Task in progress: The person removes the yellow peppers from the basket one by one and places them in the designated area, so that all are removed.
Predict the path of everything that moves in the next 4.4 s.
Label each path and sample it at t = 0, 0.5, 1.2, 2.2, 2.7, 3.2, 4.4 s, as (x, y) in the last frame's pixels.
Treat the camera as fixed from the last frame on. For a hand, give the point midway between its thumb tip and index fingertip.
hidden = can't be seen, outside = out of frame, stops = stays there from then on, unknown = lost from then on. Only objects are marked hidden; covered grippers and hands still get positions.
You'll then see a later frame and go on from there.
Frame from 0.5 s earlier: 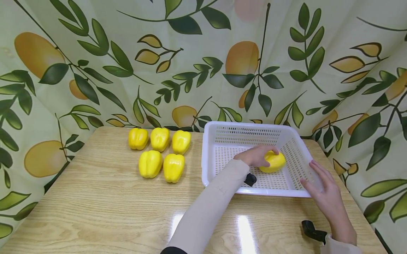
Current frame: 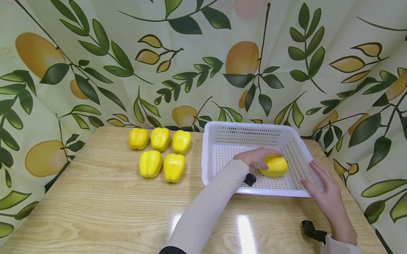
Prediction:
yellow bell pepper: (273, 165) (272, 168) (265, 172) (262, 163) (259, 158) (252, 153) (219, 150)
left hand: (279, 164) (279, 169) (271, 173) (268, 164) (264, 159) (255, 153) (219, 150)

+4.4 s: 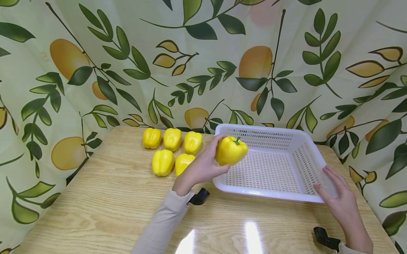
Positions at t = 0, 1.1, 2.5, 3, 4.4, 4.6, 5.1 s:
yellow bell pepper: (231, 151) (204, 147) (165, 142) (150, 143) (141, 159) stops
left hand: (231, 151) (203, 147) (161, 140) (147, 141) (137, 156) stops

